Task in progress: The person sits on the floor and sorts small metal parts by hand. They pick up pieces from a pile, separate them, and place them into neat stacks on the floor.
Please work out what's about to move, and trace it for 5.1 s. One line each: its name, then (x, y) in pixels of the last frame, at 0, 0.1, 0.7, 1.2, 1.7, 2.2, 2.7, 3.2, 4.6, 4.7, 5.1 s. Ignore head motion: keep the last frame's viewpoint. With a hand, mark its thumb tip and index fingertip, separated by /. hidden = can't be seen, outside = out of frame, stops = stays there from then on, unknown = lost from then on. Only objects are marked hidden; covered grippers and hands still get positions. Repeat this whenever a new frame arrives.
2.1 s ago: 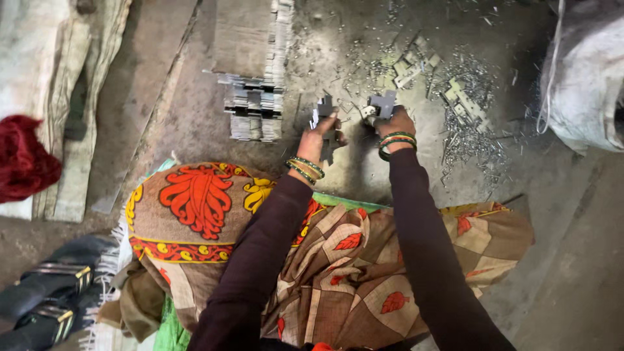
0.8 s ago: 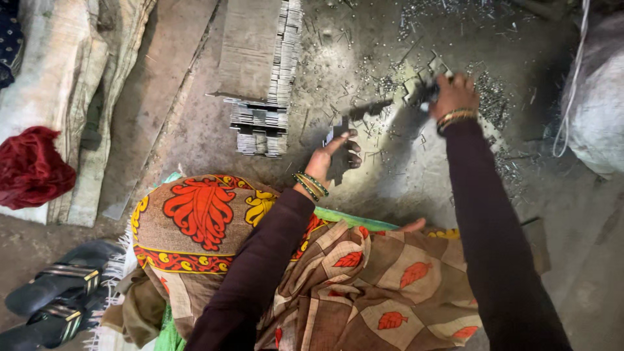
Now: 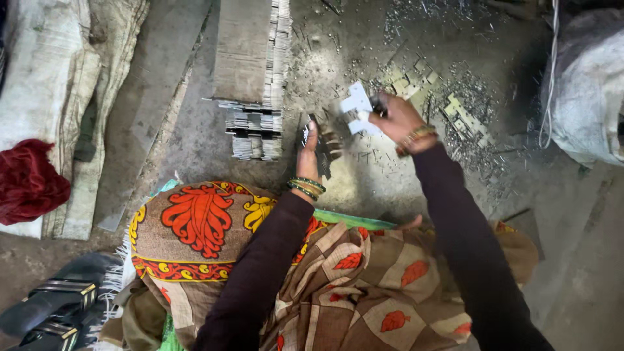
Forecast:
stack of notched metal plates: (318, 144) (326, 145) (325, 146) (309, 162) (306, 158) (311, 156) (308, 160) (316, 169) (337, 145) (334, 127) outside
notched metal plate: (359, 107) (341, 126) hidden hidden hidden hidden hidden hidden hidden hidden hidden
notched metal plate: hidden hidden hidden hidden hidden (341, 192) (339, 155) hidden hidden hidden hidden
left hand: (309, 124)/(328, 126) (309, 123)/(335, 124) (318, 132)/(332, 132) (294, 149)/(315, 144) (294, 146)/(315, 140) (300, 143)/(319, 136) (296, 146)/(318, 143) (310, 141)/(333, 153) (332, 167)/(328, 134) (322, 157)/(320, 121) outside
right hand: (369, 118)/(371, 104) (381, 111)/(377, 99) (406, 152)/(413, 149) (459, 132)/(461, 135) (351, 112)/(354, 113) (355, 172)/(360, 169) (371, 154)/(379, 146) (343, 166)/(337, 151) (344, 146)/(345, 137) (344, 130)/(344, 121) (263, 29)/outside

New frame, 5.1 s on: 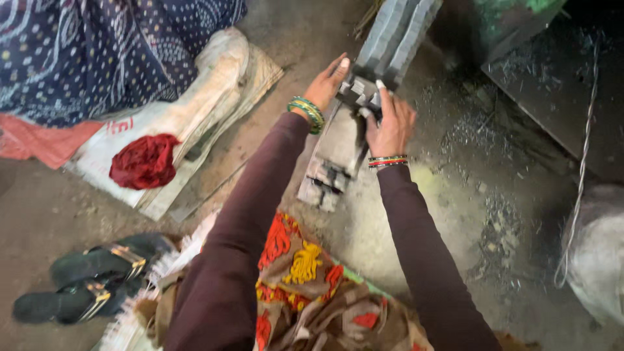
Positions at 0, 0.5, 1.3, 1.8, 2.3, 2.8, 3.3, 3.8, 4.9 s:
stack of notched metal plates: (361, 93) (377, 76) (376, 85) stops
long twisted metal rod: (587, 151) (587, 151) (492, 187) (581, 110) (555, 128) (530, 144) hidden hidden (614, 135)
heap of loose metal plates: hidden hidden hidden hidden hidden hidden (511, 113) (515, 98) (483, 141)
left hand: (350, 62)/(350, 48) (367, 45)/(361, 23) (359, 224)/(367, 206) (364, 222)/(383, 196) (364, 256)/(383, 210) (368, 228)/(380, 204) (369, 227)/(384, 203) (365, 218)/(377, 196) (363, 244)/(372, 195)
right hand: (371, 114)/(386, 82) (379, 95)/(420, 65) (478, 252)/(470, 239) (555, 166)/(531, 166) outside (456, 243)/(475, 228) (620, 62)/outside (556, 141)/(561, 127) (559, 206)/(557, 196)

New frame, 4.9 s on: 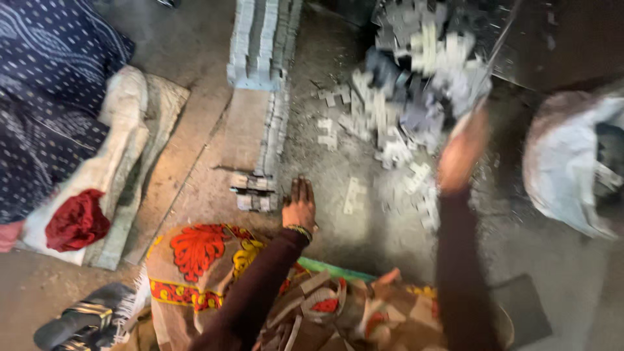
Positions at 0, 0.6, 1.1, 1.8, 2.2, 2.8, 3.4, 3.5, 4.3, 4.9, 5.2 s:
long twisted metal rod: (501, 44) (475, 84) (453, 118) (409, 158) (428, 141) (426, 272) (505, 135) stops
heap of loose metal plates: (414, 93) (389, 139) (393, 137) (383, 148) (378, 150) (383, 156) stops
left hand: (315, 229)/(305, 181) (314, 225)/(304, 183) (318, 231)/(305, 185) (316, 216)/(312, 189) (365, 273)/(382, 254) (355, 270)/(368, 247) (335, 255)/(334, 222) (339, 249)/(337, 222) (326, 212)/(338, 211) (316, 202)/(329, 208) (313, 203)/(330, 208)
right hand: (465, 131)/(467, 121) (450, 220)/(456, 202) (440, 226)/(433, 222) (406, 275)/(414, 250) (414, 265)/(419, 242) outside/(423, 337) (451, 193)/(453, 188) (430, 208)/(447, 201) (382, 213)/(384, 210) (406, 219)/(407, 205) (417, 238)/(420, 226)

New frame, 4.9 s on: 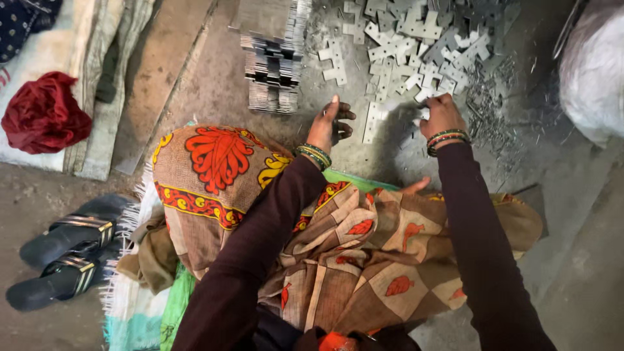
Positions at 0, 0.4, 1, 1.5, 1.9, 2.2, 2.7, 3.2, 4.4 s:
stack of notched metal plates: (336, 127) (334, 128) (329, 131) (342, 138) (330, 119) (321, 113) (329, 113) stops
notched metal plate: hidden (414, 118) (410, 126) (344, 139) hidden hidden hidden hidden hidden
notched metal plate: hidden hidden hidden hidden hidden (360, 99) (377, 117) (333, 108) hidden
left hand: (334, 99)/(346, 109) (332, 100)/(347, 108) (325, 104)/(340, 113) (324, 99)/(356, 115) (317, 92)/(344, 103) (301, 85)/(331, 93) (331, 94)/(346, 99) (320, 85)/(353, 95) (336, 96)/(347, 94)
right hand: (422, 124)/(425, 108) (424, 145)/(427, 133) (416, 138)/(426, 112) (375, 137)/(394, 130) (368, 134)/(372, 120) (377, 114)/(380, 97) (384, 133)/(392, 118) (381, 93)/(397, 68) (399, 71)/(391, 52)

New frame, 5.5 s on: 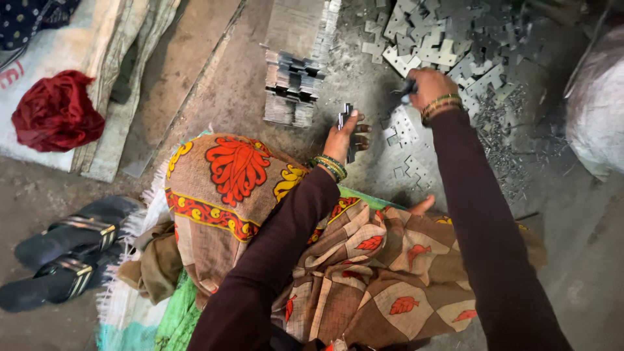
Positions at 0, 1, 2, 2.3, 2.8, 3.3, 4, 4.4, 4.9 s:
stack of notched metal plates: (348, 132) (352, 130) (361, 128) (364, 126) (355, 123) (348, 124) (355, 114) (354, 114) (353, 108)
left hand: (355, 111)/(364, 118) (357, 115)/(368, 118) (360, 106)/(376, 115) (353, 102)/(378, 108) (357, 103)/(367, 113) (348, 104)/(357, 109) (346, 98)/(365, 101) (348, 94)/(366, 103) (350, 100)/(364, 105)
right hand: (410, 98)/(407, 79) (402, 138)/(419, 127) (433, 99)/(436, 80) (440, 61)/(456, 31) (393, 102)/(397, 89) (376, 122)/(384, 113) (406, 64)/(401, 46) (422, 36)/(409, 31) (386, 63)/(380, 27)

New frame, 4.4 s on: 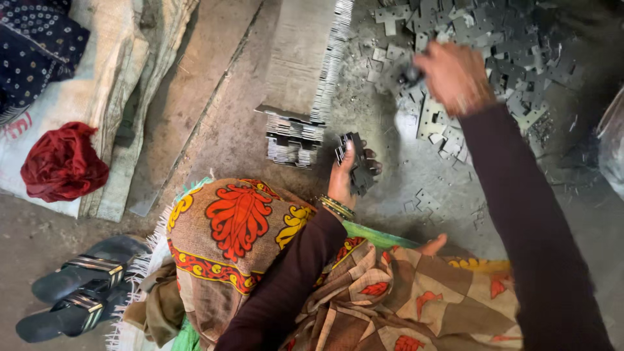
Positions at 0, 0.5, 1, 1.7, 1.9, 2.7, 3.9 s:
stack of notched metal plates: (355, 163) (355, 156) (360, 170) (358, 169) (361, 172) (360, 179) (370, 178)
left hand: (348, 145)/(369, 149) (351, 148)/(366, 152) (359, 159)/(374, 156) (346, 155)/(373, 152) (349, 153)/(377, 155) (364, 159)/(374, 162) (372, 159)/(385, 163)
right hand: (431, 76)/(416, 69) (393, 99)/(386, 62) (431, 158)/(426, 139) (407, 130)/(413, 117) (413, 125)/(421, 116) (413, 182)/(422, 179) (450, 177)/(456, 163)

